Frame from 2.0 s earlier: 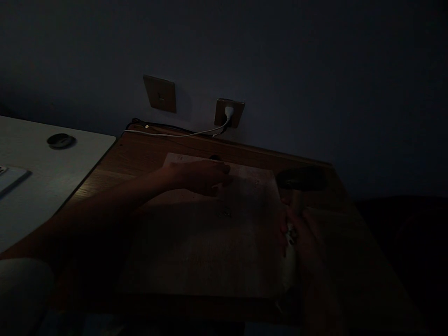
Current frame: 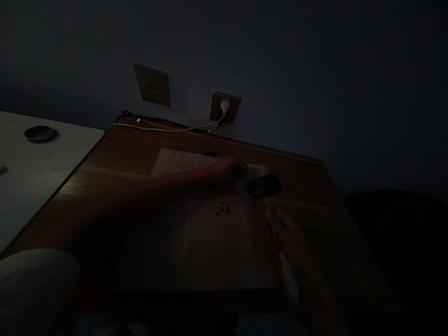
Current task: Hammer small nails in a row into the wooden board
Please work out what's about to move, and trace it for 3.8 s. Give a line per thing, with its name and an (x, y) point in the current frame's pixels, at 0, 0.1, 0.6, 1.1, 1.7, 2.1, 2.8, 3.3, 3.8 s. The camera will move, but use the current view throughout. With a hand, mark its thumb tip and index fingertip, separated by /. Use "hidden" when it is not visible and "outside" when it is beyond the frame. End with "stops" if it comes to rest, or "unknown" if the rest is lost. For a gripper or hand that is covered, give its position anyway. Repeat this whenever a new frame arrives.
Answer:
rubber mallet with white grip: (274, 224) (277, 219) (265, 203) (268, 223) (267, 228) (266, 221) (255, 202) (260, 219) (260, 219)
left hand: (238, 176)/(243, 179) (237, 176)/(246, 174) (238, 175)/(249, 162) (216, 198)/(219, 198) (226, 174)/(233, 176) (227, 175)/(233, 177) (226, 180)/(228, 175) (222, 203)/(224, 206) (217, 170)/(223, 172)
right hand: (261, 210)/(260, 210) (265, 202)/(263, 204) (250, 187)/(253, 195) (252, 212)/(256, 218) (254, 215)/(257, 223) (252, 205)/(254, 212) (241, 188)/(246, 195) (246, 206)/(247, 210) (246, 206)/(249, 212)

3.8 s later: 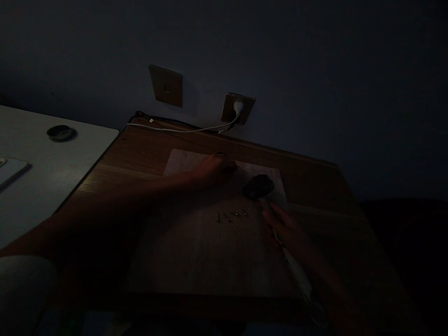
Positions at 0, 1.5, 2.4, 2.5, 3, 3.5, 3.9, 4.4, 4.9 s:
rubber mallet with white grip: (273, 224) (279, 228) (267, 223) (266, 223) (268, 224) (264, 218) (248, 198) (242, 203) (266, 208)
left hand: (228, 172)/(234, 173) (236, 215)/(240, 220) (218, 178)/(223, 176) (219, 178)/(222, 179) (218, 169)/(224, 167) (217, 172)/(222, 174) (216, 173)/(226, 166) (222, 177)/(229, 160) (227, 182)/(234, 177)
right hand: (259, 210)/(261, 216) (264, 215)/(264, 217) (253, 211)/(257, 220) (252, 211)/(258, 220) (255, 212)/(258, 218) (250, 204)/(253, 213) (233, 183)/(235, 185) (223, 187)/(228, 191) (248, 191)/(253, 198)

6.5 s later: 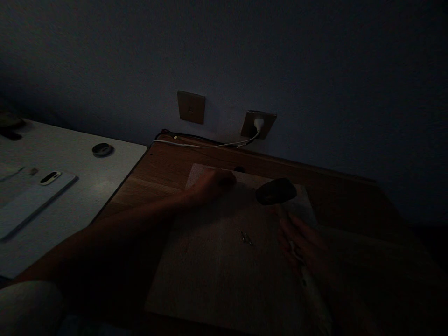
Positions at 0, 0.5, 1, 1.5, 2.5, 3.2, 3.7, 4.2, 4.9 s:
rubber mallet with white grip: (290, 239) (283, 233) (259, 221) (259, 221) (281, 236) (262, 222) (252, 218) (282, 241) (271, 242)
left hand: (228, 185)/(233, 186) (227, 188)/(233, 187) (230, 187)/(239, 171) (228, 187)/(237, 173) (218, 182)/(222, 183) (220, 185)/(225, 185) (218, 185)/(229, 169) (253, 261)/(249, 253) (210, 181)/(216, 181)
right hand: (275, 216)/(274, 223) (262, 210)/(267, 219) (241, 201)/(246, 210) (241, 202)/(246, 213) (263, 210)/(265, 221) (241, 201)/(248, 210) (228, 202)/(235, 209) (259, 222)/(267, 234) (251, 222)/(256, 234)

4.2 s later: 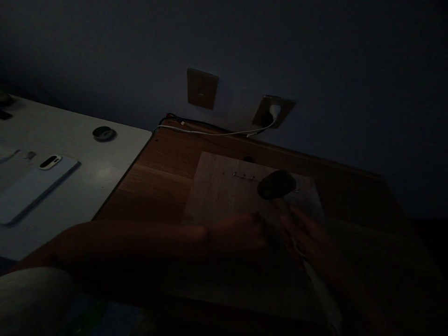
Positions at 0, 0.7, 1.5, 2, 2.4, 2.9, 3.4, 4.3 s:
rubber mallet with white grip: (292, 231) (281, 231) (251, 203) (269, 223) (283, 248) (293, 237) stops
square wooden board: (251, 232) (251, 232) (251, 232) (251, 232) (251, 232) (251, 232) (382, 258) (325, 240)
left hand: (264, 249)/(259, 242) (221, 170)/(226, 170) (219, 174)/(229, 159) (221, 173)/(227, 164) (223, 174)/(227, 164) (188, 221)/(208, 208) (294, 265)/(308, 236) (258, 268)/(271, 256)
right hand: (274, 213)/(279, 224) (267, 212)/(269, 224) (233, 186)/(237, 192) (258, 200)/(252, 199) (289, 236)/(284, 232) (317, 291)/(310, 267) unknown

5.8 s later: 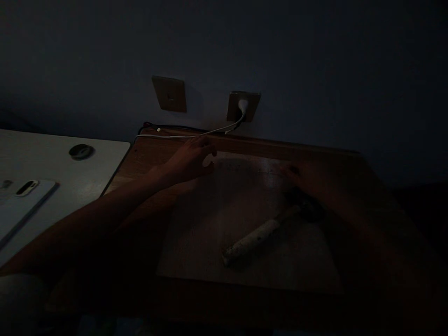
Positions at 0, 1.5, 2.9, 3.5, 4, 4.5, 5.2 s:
left hand: (211, 165)/(214, 157) (222, 161)/(220, 162) (229, 168)/(226, 161) (220, 155)/(217, 159) (224, 159)/(235, 181) unknown
right hand: (279, 168)/(288, 179) (287, 151)/(285, 159) (249, 168)/(251, 171) (235, 165)/(243, 172) (228, 154)/(231, 162) (228, 161)/(222, 161) (279, 173)/(278, 163)

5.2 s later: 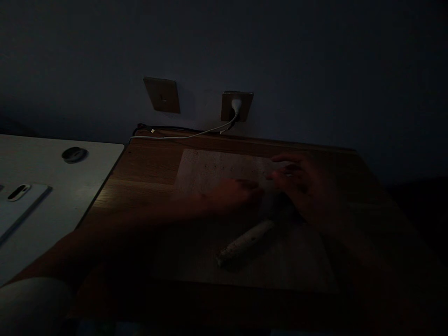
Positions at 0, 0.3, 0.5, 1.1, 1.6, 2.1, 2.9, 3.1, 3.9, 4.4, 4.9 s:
rubber mallet with white grip: (267, 227) (267, 227) (267, 227) (267, 227) (267, 227) (267, 227) (267, 227) (278, 241) (228, 202) (90, 192) (122, 214)
square wooden board: (239, 215) (239, 215) (239, 215) (232, 224) (157, 214) (178, 215) (244, 234) stops
left hand: (256, 201)/(252, 203) (255, 221)/(262, 208) (203, 209)/(211, 193) (174, 222)/(176, 207) (91, 198)/(96, 199) (124, 207)/(125, 201) (193, 224)/(210, 218) (214, 240)/(225, 235) (178, 244)/(183, 237) (77, 249)/(83, 240) (104, 270)/(118, 255)
right hand: (270, 173)/(270, 163) (298, 184)/(298, 178) (324, 204)/(324, 202) (310, 225)/(309, 228) (234, 216)/(236, 219) (252, 219)/(255, 220) (290, 247)/(286, 236) (272, 243)/(267, 229) (227, 260)/(212, 235) (205, 211)/(193, 215) (210, 177)/(204, 177)

